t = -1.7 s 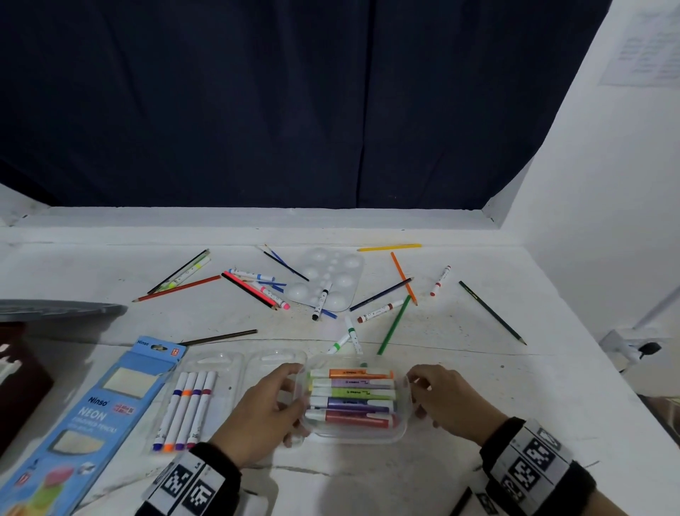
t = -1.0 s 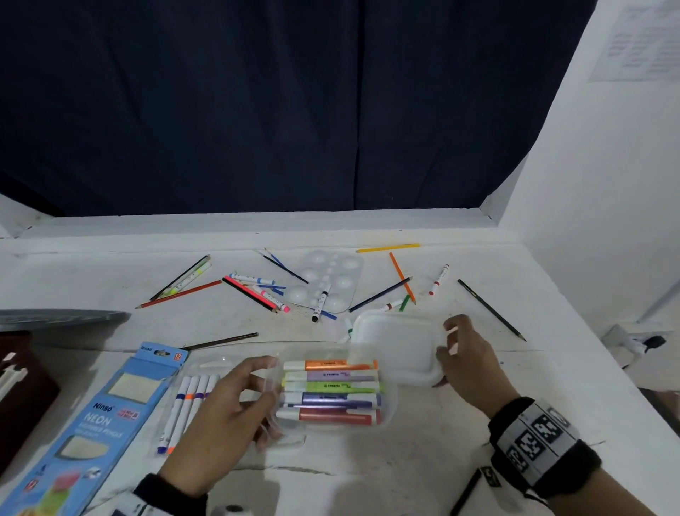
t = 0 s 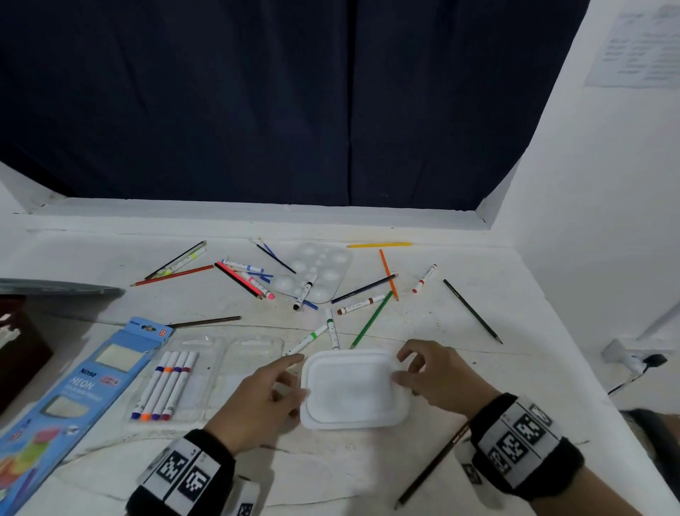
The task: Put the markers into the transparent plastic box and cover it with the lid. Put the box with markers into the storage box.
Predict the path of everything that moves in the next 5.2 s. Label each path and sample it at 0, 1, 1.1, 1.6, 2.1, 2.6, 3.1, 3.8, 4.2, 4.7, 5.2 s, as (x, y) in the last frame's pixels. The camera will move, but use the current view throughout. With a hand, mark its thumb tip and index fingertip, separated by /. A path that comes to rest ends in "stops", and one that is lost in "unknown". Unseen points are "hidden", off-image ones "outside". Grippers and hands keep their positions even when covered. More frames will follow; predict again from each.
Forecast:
transparent plastic box of highlighters: (354, 398) (354, 398) (353, 399) (354, 399) (358, 394) (364, 388) (374, 385) (349, 384) (282, 343) (93, 347) outside
white plastic lid: (354, 388) (354, 390) (353, 390) (354, 390) (358, 384) (365, 378) (373, 379) (348, 365) (283, 336) (96, 341) outside
left hand: (308, 390)/(309, 357) (311, 391)/(316, 358) (310, 391)/(317, 357) (313, 391)/(317, 361) (317, 370)/(309, 384) (334, 385)/(308, 400) (346, 346)/(332, 352) (306, 344)/(298, 355) (222, 333)/(221, 342) outside outside
right hand: (393, 377)/(398, 364) (395, 385)/(402, 373) (395, 383)/(401, 372) (398, 384)/(391, 361) (391, 372)/(393, 347) (391, 350)/(398, 331) (381, 367)/(396, 346) (308, 380)/(379, 324) (253, 383)/(309, 297) (73, 412)/(107, 282) outside

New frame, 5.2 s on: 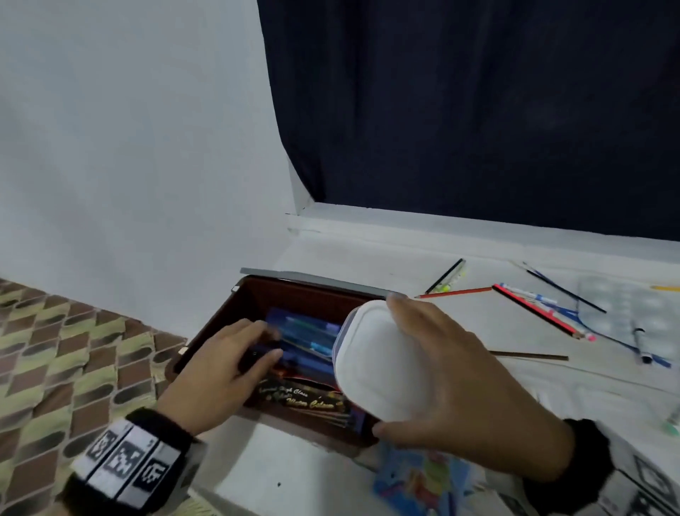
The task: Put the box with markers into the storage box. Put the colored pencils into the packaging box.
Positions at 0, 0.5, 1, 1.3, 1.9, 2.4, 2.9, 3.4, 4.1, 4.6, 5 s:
transparent plastic box of highlighters: (380, 364) (369, 364) (370, 371) (358, 369) (318, 330) (305, 351) (316, 342) (314, 340) hidden hidden hidden
white plastic lid: (384, 360) (392, 360) (388, 368) (375, 366) (343, 328) (327, 349) (334, 339) (329, 339) (314, 340) stops
dark blue pencil pouch: (304, 337) (314, 338) (335, 348) (316, 377) (300, 382) (288, 389) stops
left hand: (282, 352)/(284, 344) (290, 377)/(304, 348) (311, 369)/(336, 319) (300, 373)/(334, 338) (273, 368)/(284, 357) (235, 331)/(244, 317) (249, 337)/(250, 321) (251, 339)/(257, 328) (454, 379)/(452, 387) (591, 369)/(601, 376) (580, 313)/(582, 314)
right hand: (371, 438)/(387, 291) (356, 430)/(380, 302) (351, 429)/(382, 312) (343, 428)/(363, 312) (305, 382)/(314, 288) (307, 393)/(302, 327) (301, 367)/(303, 328) (303, 357)/(316, 318) (623, 401)/(622, 394) outside outside

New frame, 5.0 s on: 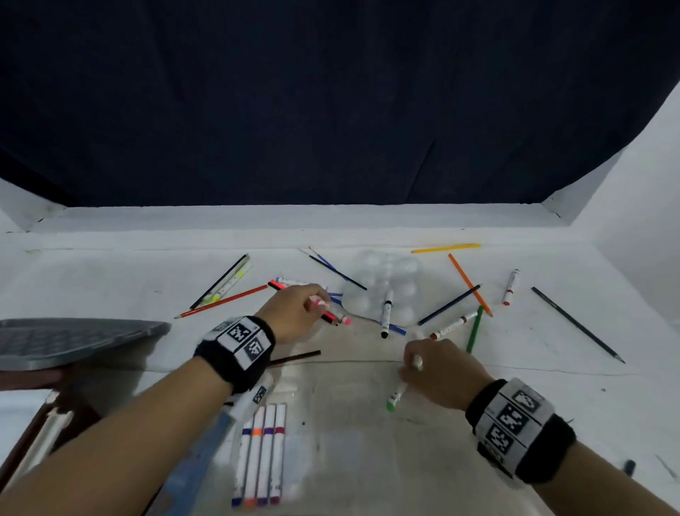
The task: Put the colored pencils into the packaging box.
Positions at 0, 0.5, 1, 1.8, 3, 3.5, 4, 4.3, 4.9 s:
pink marker: (331, 311) (336, 315) (328, 302) (278, 443) (290, 447) (290, 449) (289, 461) stops
light green marker: (404, 384) (412, 390) (403, 364) (309, 435) (303, 446) (303, 446) (302, 453) stops
dark green marker: (432, 363) (432, 363) (432, 363) (432, 363) (432, 363) (432, 363) (428, 354) (427, 349) (428, 342)
light blue marker: (292, 282) (292, 282) (292, 282) (292, 282) (292, 282) (292, 282) (292, 282) (292, 282) (314, 285)
left hand: (324, 303)/(330, 302) (325, 307)/(332, 302) (325, 305)/(323, 301) (292, 434)/(280, 403) (291, 473)/(292, 398) (292, 472)/(292, 401) (291, 475)/(293, 403) (293, 479)/(294, 407) (308, 285)/(309, 277)
right hand: (399, 365)/(411, 367) (397, 376)/(403, 362) (400, 344)/(401, 311) (305, 428)/(304, 393) (293, 479)/(298, 401) (297, 475)/(303, 404) (411, 354)/(415, 350) (434, 364)/(435, 355) (423, 343)/(429, 310)

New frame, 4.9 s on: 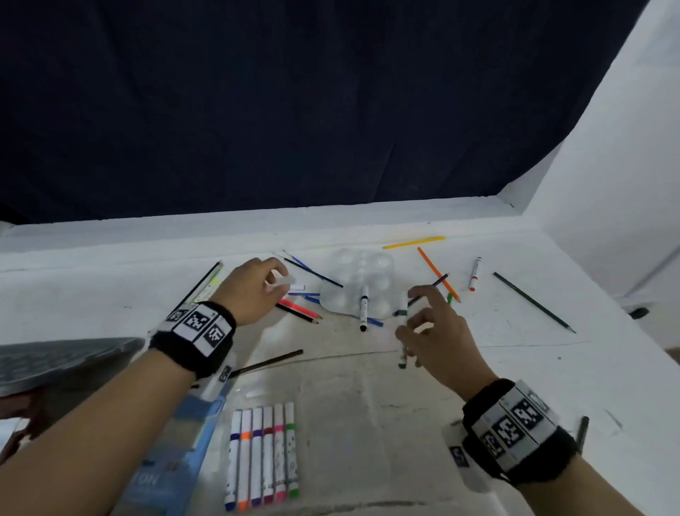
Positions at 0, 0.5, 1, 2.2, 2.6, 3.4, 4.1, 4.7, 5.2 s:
dark green marker: (404, 330) (396, 342) (386, 315) (326, 439) stops
light blue marker: (291, 286) (287, 265) (283, 239) (316, 443) stops
black marker: (363, 310) (363, 310) (363, 310) (363, 310) (363, 310) (363, 310) (365, 309) (361, 294) (313, 314)
brown marker: (429, 318) (429, 318) (429, 318) (429, 318) (429, 318) (429, 318) (423, 316) (427, 313) (398, 325)
left hand: (286, 287)/(286, 278) (283, 288)/(285, 287) (290, 245)/(289, 231) (325, 452)/(316, 384) (326, 455)/(313, 393) (324, 455)/(314, 397) (379, 299)/(363, 286) (361, 305)/(369, 271) (324, 326)/(308, 274)
right hand: (400, 331)/(403, 300) (393, 342)/(404, 306) (384, 315)/(403, 276) (327, 456)/(318, 395) (323, 459)/(322, 402) (327, 435)/(326, 387) (423, 303)/(435, 300) (418, 312)/(433, 299) (400, 323)/(409, 285)

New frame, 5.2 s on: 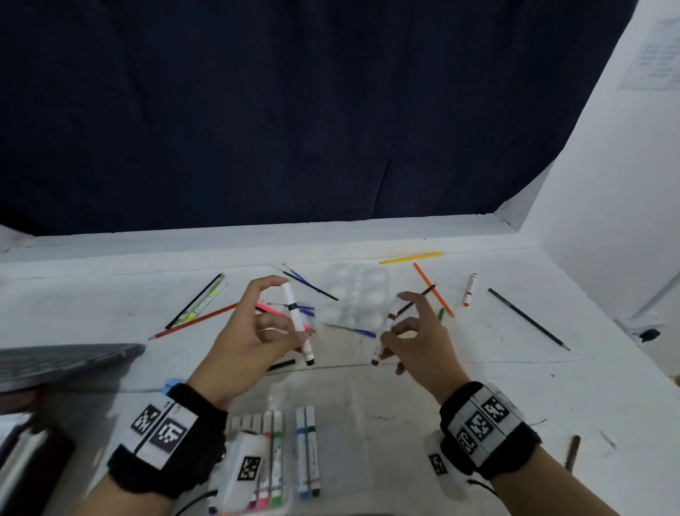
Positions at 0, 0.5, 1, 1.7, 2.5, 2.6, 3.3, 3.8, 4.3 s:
black marker: (297, 323) (315, 449) (324, 451) stops
brown marker: (384, 337) (337, 445) (334, 448) (335, 451) stops
red marker: (470, 289) (470, 289) (470, 289) (470, 289) (472, 297) (470, 296) (451, 295) (364, 386) (347, 435)
left hand: (308, 335)/(295, 285) (327, 465)/(315, 408) (334, 467)/(322, 403) (333, 468)/(319, 406) (331, 457)/(320, 412) (328, 453)/(321, 411) (328, 419)/(330, 402) (322, 447)/(329, 410) (316, 461)/(323, 409)
right hand: (386, 335)/(395, 298) (332, 452)/(330, 401) (332, 465)/(328, 400) (330, 463)/(327, 401) (474, 306)/(466, 296) (481, 306)/(467, 292) (462, 298)/(452, 293) (363, 370)/(363, 358) (343, 460)/(337, 399)

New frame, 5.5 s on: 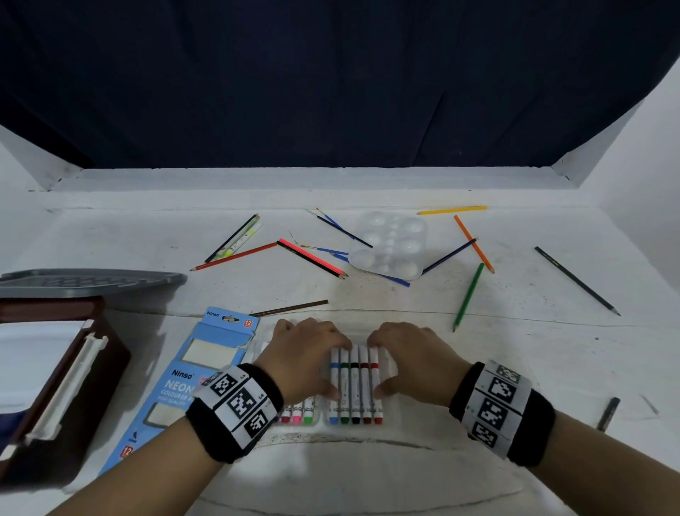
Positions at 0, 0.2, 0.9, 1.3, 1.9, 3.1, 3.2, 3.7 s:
yellow marker: (240, 239) (240, 239) (254, 231) (274, 216) (374, 370) (386, 383) (385, 386) (387, 392)
left hand: (345, 390)/(353, 343) (346, 385)/(354, 340) (244, 248)/(236, 244) (262, 232)/(263, 225) (382, 387)/(377, 326) (398, 402)/(380, 347) (392, 400)/(379, 346) (283, 406)/(275, 376)
right hand: (367, 389)/(367, 345) (368, 392)/(366, 344) (385, 336)/(372, 326) (385, 332)/(372, 324) (394, 367)/(388, 319) (394, 378)/(390, 324) (393, 381)/(387, 320) (371, 361)/(376, 332)

